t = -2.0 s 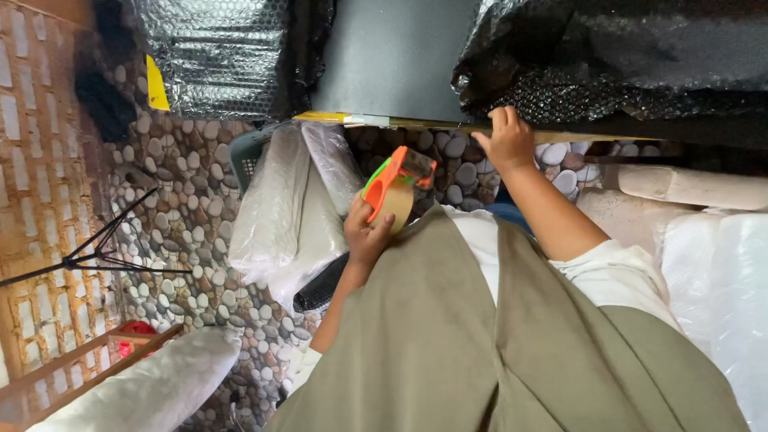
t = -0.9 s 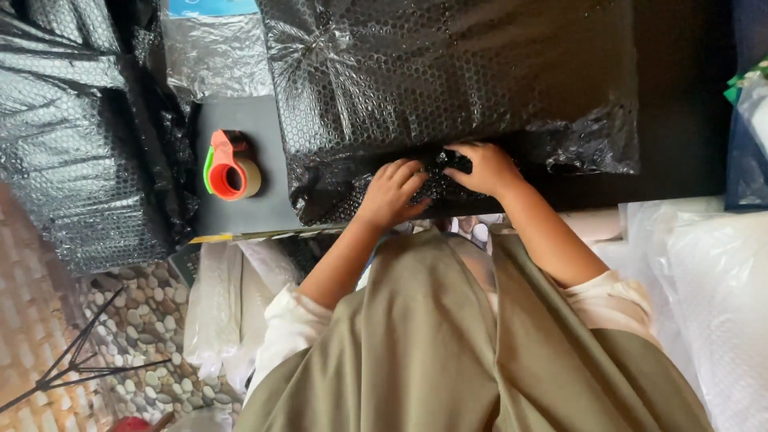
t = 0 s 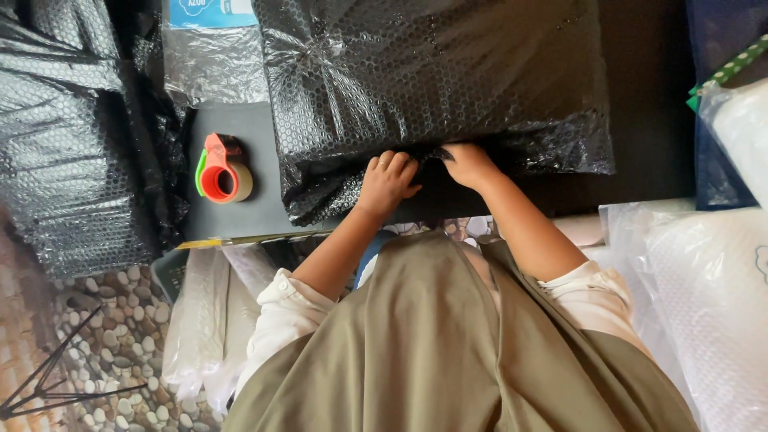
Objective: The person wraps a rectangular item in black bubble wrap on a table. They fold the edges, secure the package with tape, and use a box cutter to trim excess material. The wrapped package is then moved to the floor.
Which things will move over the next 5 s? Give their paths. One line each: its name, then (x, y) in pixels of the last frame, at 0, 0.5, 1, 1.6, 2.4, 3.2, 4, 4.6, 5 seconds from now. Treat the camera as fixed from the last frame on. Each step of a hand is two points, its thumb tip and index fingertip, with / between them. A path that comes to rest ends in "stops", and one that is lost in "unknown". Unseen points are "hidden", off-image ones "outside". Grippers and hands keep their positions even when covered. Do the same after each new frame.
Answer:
black bubble-wrapped package: (434, 84) (430, 82) (431, 75) (430, 77) (375, 89) (373, 118) (377, 120) (418, 111) (426, 79)
strip of clear tape: hidden hidden hidden hidden hidden hidden hidden (311, 236) (431, 148)
left hand: (418, 183)/(412, 164) (413, 157)/(410, 159) (417, 147)/(413, 144) (423, 135)/(410, 132) (296, 193)/(295, 187) (185, 254)/(187, 255) (177, 298)/(183, 310) (301, 224)/(299, 232) (419, 158)/(422, 130)
right hand: (443, 154)/(435, 148) (451, 159)/(452, 162) (450, 143)/(453, 136) (445, 137)/(466, 128) (424, 177)/(423, 137) (424, 180)/(433, 140) (423, 178)/(433, 140) (456, 157)/(441, 113) (461, 152)/(450, 104)

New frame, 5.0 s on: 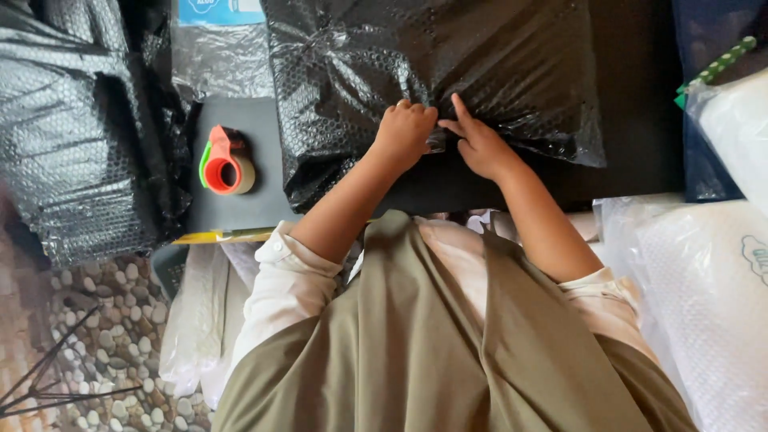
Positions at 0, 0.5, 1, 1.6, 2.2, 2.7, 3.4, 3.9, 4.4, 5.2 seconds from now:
black bubble-wrapped package: (432, 72) (446, 64) (444, 62) (443, 61) (435, 69) (425, 73) (414, 62) (413, 51) (417, 58) (421, 66)
left hand: (424, 150)/(427, 122) (427, 133)/(424, 109) (435, 115)/(426, 108) (427, 114)/(402, 98) (299, 182)/(287, 176) (305, 182)/(311, 166) (315, 165)/(307, 159) (305, 146)/(295, 135) (302, 154)/(296, 150) (306, 138)/(299, 136)
right hand: (465, 142)/(455, 95) (459, 150)/(440, 126) (462, 157)/(444, 141) (432, 172)/(419, 146) (359, 178)/(331, 171) (342, 186)/(346, 190) (295, 149)/(304, 152) (286, 137)/(278, 132) (355, 143)/(351, 143) (338, 148)/(338, 128)

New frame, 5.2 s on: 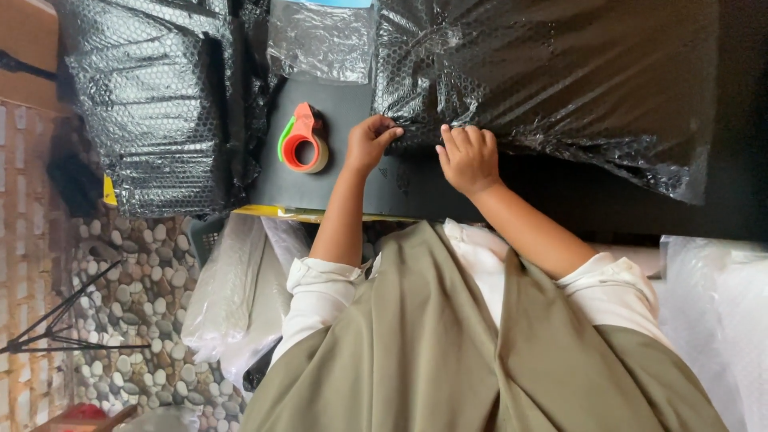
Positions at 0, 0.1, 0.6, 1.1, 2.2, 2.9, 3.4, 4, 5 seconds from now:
black bubble-wrapped package: (542, 78) (541, 78) (535, 88) (476, 99) (493, 105) (540, 84) (550, 52) (558, 49) (565, 60)
strip of clear tape: hidden hidden hidden hidden (248, 260) (427, 140) (421, 129) (432, 136) hidden
left hand: (401, 132)/(393, 128) (402, 131)/(394, 128) (351, 153)/(346, 149) (279, 230)/(264, 221) (248, 259)/(249, 265) (418, 138)/(411, 128) (416, 117)/(412, 111) (433, 149)/(432, 118) (622, 197)/(657, 176)
right hand: (437, 146)/(442, 126) (437, 158)/(444, 127) (435, 181)/(424, 135) (427, 183)/(422, 131) (439, 172)/(423, 131) (457, 162)/(437, 113) (458, 169)/(432, 141) (465, 174)/(440, 147) (705, 206)/(735, 192)

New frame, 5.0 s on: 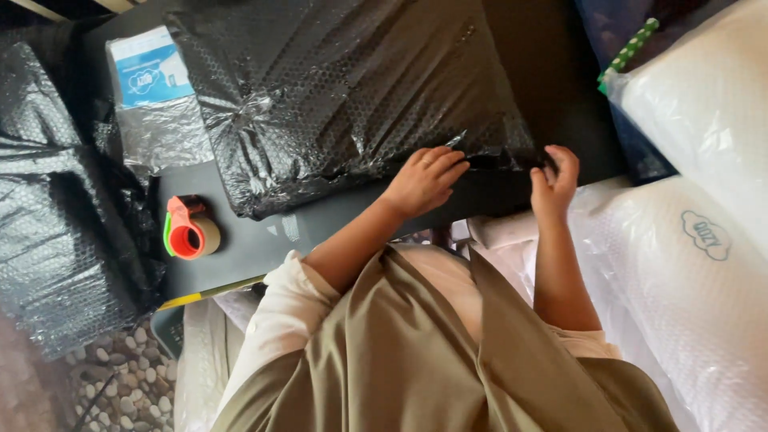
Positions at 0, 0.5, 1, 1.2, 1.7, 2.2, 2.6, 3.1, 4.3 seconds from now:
black bubble-wrapped package: (354, 90) (349, 86) (351, 85) (349, 82) (353, 85) (355, 84) (346, 100) (375, 116) (381, 146)
left hand: (455, 189)/(468, 164) (460, 173)/(463, 171) (467, 164)/(484, 155) (457, 156)/(474, 148) (468, 151)/(472, 138) (478, 130)/(487, 121) (393, 135)/(392, 130) (194, 320)/(194, 315) (217, 318)/(223, 317)
right hand: (534, 168)/(548, 150) (498, 171)/(496, 140) (483, 162)/(473, 151) (491, 153)/(491, 147) (491, 128)/(490, 116) (489, 118)/(497, 116) (486, 117)/(500, 92) (494, 116)/(491, 87) (476, 164)/(473, 145)

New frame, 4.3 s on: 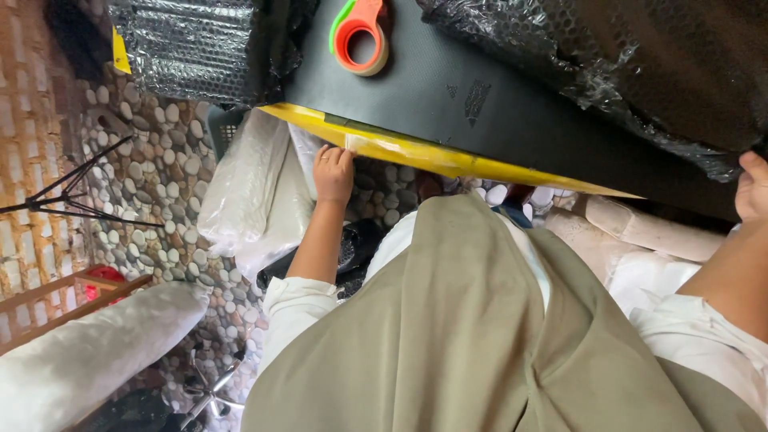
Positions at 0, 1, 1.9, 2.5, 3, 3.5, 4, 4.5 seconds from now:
black bubble-wrapped package: (624, 60) (648, 9) outside outside outside outside outside outside
strip of clear tape: (354, 144) (721, 189) (734, 160) (743, 143) (722, 149) (705, 157) hidden hidden
left hand: (347, 151)/(354, 153) (705, 167)/(710, 180) (755, 156)/outside (722, 156)/(738, 155) (708, 165)/(712, 157) (717, 140)/(718, 143) (734, 155)/(731, 152) (578, 117)/(583, 120)
right hand: (739, 149)/(754, 126) (734, 150)/outside (744, 151)/outside (727, 152)/(767, 126) (728, 155)/outside (725, 186)/outside (700, 163)/outside (706, 173)/outside

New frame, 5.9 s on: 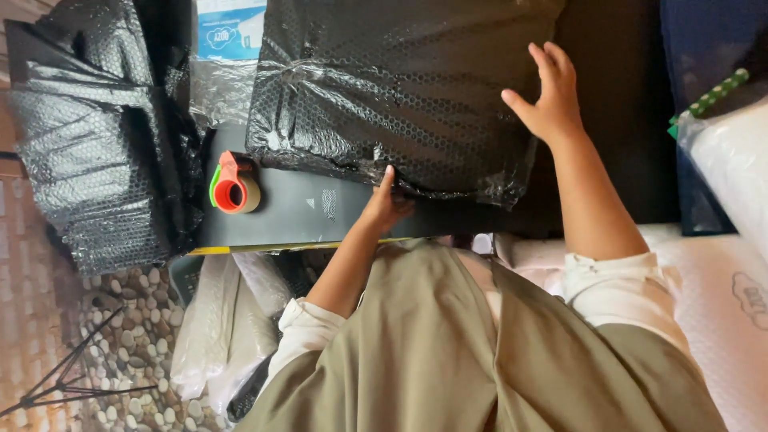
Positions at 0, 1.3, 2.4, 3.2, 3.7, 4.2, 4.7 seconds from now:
black bubble-wrapped package: (402, 94) (383, 90) (388, 97) (386, 118) (381, 119) (388, 112) (384, 111)
navy blue fabric bag: hidden (431, 200) (402, 221) (395, 206) (413, 153) (425, 148) (441, 142)
left hand: (388, 170)/(386, 184) (290, 154)/(242, 137) (298, 187)/(251, 156) (337, 151)/(336, 141) (334, 168)/(330, 147) (382, 169)/(373, 144) (384, 159)/(373, 142)
right hand: (508, 92)/(531, 48) (333, 246)/(324, 231) (521, 158)/(552, 136) (441, 238)/(431, 225) (414, 120)/(418, 109) (436, 167)/(451, 109) (516, 112)/(516, 109)

